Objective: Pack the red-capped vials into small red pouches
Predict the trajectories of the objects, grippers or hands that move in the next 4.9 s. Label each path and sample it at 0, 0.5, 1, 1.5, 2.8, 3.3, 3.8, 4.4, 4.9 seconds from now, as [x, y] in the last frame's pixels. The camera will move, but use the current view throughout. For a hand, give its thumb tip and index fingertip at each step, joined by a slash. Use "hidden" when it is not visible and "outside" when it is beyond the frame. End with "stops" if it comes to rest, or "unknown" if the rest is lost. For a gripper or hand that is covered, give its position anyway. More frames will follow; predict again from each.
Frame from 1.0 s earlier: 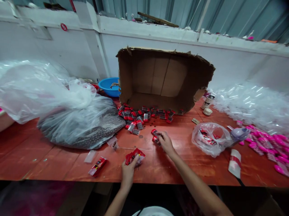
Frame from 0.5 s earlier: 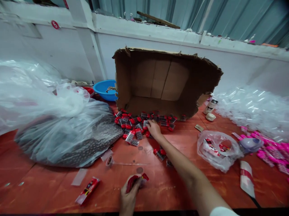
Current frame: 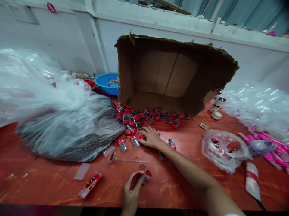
stack of small red pouches: [139, 178] [141, 177] [142, 179] [130, 178] hidden [137, 176] stops
red-capped vial: [143, 137] [143, 151] stops
left hand: [144, 176]/[143, 173] [144, 175]/[144, 173] [145, 177]/[146, 174] [132, 174]/[133, 172] unknown
right hand: [140, 141]/[139, 132] [127, 127]/[128, 115] [144, 141]/[142, 128] [151, 214]/[139, 199] [120, 121]/[119, 119] [135, 137]/[132, 131] [158, 134]/[157, 126] [179, 134]/[178, 128] [182, 138]/[179, 131]

